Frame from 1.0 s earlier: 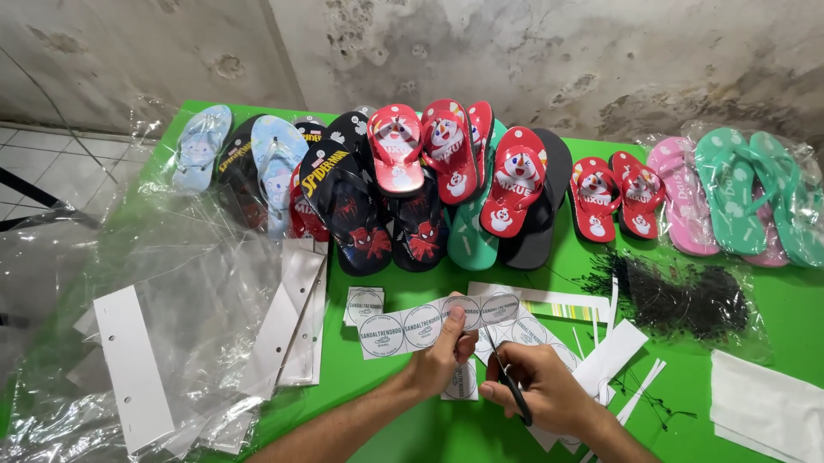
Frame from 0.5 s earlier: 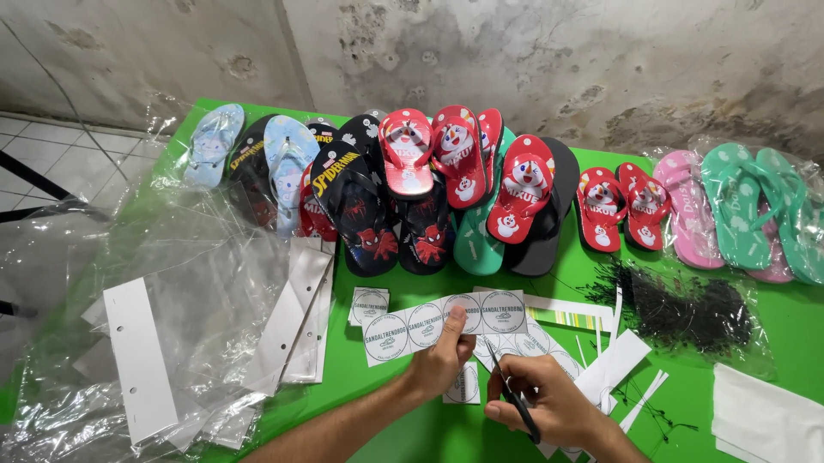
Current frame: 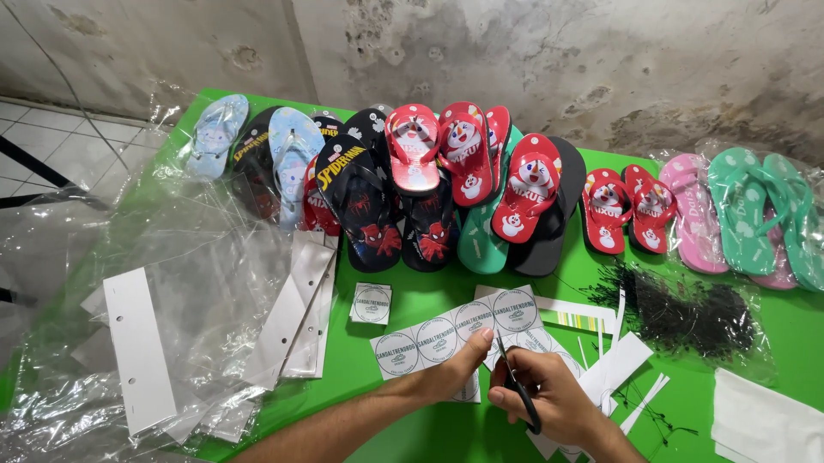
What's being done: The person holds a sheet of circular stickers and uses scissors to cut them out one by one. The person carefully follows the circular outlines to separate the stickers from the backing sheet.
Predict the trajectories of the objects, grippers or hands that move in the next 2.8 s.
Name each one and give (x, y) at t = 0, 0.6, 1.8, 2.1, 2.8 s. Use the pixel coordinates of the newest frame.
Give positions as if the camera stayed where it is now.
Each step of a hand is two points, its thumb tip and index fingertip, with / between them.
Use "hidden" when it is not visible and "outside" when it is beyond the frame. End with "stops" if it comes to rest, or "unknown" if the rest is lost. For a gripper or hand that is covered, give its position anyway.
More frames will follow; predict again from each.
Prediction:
left hand: (489, 328)/(503, 358) (482, 323)/(485, 360) (489, 330)/(477, 369) (489, 331)/(479, 375) (489, 336)/(490, 372)

